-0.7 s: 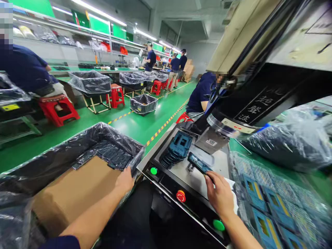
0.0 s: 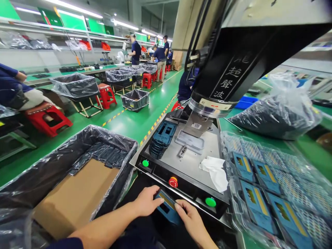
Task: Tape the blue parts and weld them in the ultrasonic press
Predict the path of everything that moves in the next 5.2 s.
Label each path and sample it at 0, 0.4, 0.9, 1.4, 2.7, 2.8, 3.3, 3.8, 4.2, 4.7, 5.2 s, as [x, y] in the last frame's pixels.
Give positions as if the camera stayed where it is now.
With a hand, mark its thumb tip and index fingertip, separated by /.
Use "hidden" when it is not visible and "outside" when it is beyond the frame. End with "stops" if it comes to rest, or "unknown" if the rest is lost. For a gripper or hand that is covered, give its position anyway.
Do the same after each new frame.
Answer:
blue plastic housing: [168, 206] [167, 214] [167, 214] [168, 211] [167, 207] [168, 206] [175, 203] outside outside outside outside
left hand: [164, 201]/[164, 195] [163, 208]/[163, 204] [168, 207]/[163, 192] [164, 196]/[164, 193] [160, 188]/[159, 187] [161, 188]/[159, 187] [158, 186]/[157, 183] [140, 174]/[139, 172] [142, 175]/[141, 172] [149, 177]/[146, 175] [146, 181]/[144, 180]
right hand: [175, 203]/[173, 208] [172, 211]/[170, 207] [172, 205]/[167, 202] [173, 204]/[169, 200] [182, 197]/[177, 196] [179, 200]/[176, 195] [185, 228]/[185, 195] [324, 236]/outside outside [232, 183]/[233, 177] [165, 154]/[166, 140]

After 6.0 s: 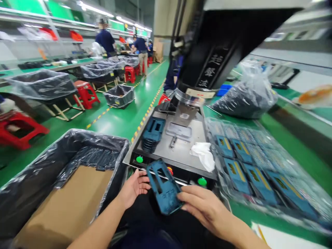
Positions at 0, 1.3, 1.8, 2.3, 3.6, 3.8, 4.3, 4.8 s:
blue plastic housing: [164, 186] [160, 193] [168, 196] [167, 192] [168, 194] [168, 195] [192, 157] [184, 132]
yellow tape strip: hidden hidden [214, 203] [170, 196] [167, 201] [166, 201] [187, 160] [180, 134]
left hand: [138, 170]/[147, 174] [157, 195]/[155, 185] [163, 195]/[161, 191] [158, 187]/[160, 190] [166, 199]/[160, 193] [166, 200]/[161, 193] [135, 172]/[132, 167] [123, 175]/[117, 169]
right hand: [185, 205]/[175, 196] outside [225, 197]/[222, 194] [180, 194]/[181, 196] [176, 206]/[177, 185] [173, 210]/[173, 185] [196, 168]/[199, 152] [186, 138]/[190, 130]

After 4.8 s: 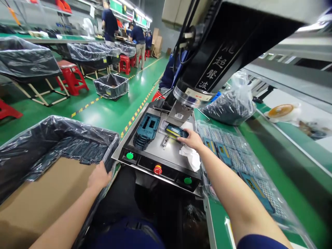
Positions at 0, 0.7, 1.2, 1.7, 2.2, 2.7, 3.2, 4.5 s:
left hand: [111, 170]/[104, 163] [111, 170]/[104, 163] [111, 170]/[104, 162] [126, 169]/[123, 156] [132, 172]/[132, 156] [127, 167]/[124, 155] [110, 167]/[105, 161] [110, 168]/[106, 162]

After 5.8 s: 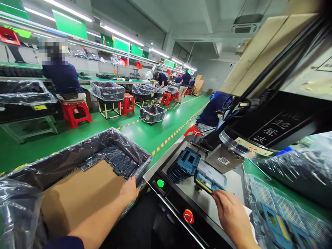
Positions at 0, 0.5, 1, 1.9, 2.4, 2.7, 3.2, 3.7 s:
blue plastic housing: [209, 183] [180, 243] outside outside outside outside outside [197, 248]
yellow tape strip: [204, 186] [191, 215] outside [181, 247] [181, 247] [181, 248] [181, 245] [192, 234]
left hand: [137, 188]/[135, 180] [174, 244]/[175, 216] outside/[172, 241] [173, 239]/[169, 221] [172, 232]/[170, 222] [174, 232]/[170, 222] [171, 226]/[169, 222] [175, 217]/[167, 213]

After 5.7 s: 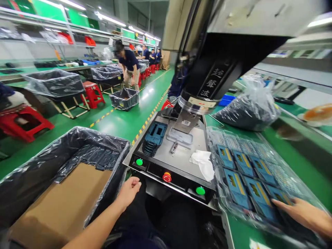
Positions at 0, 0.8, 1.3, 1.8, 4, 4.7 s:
blue plastic housing: [156, 132] [156, 132] [156, 132] hidden hidden [162, 206]
yellow tape strip: hidden hidden hidden hidden outside [226, 211]
left hand: [142, 182]/[140, 181] [142, 186]/[137, 182] [142, 141]/[137, 137] unknown

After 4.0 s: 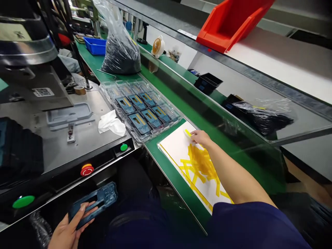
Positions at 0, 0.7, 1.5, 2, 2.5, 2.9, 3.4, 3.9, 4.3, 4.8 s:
blue plastic housing: hidden [95, 199] [96, 199] [95, 198] [94, 196] [91, 196] [90, 191] [90, 193] stops
yellow tape strip: [188, 133] [137, 146] [98, 196] [97, 192] [97, 192] [94, 192] [86, 206] [88, 205] [93, 199] [94, 200]
right hand: [190, 138]/[190, 136] [137, 149]/[137, 148] [105, 189]/[105, 193] [105, 186]/[100, 191] [102, 183]/[104, 185] [102, 180]/[104, 182] [104, 193]/[95, 198] [105, 193]/[96, 198] [106, 192]/[97, 192] [107, 193]/[94, 179]

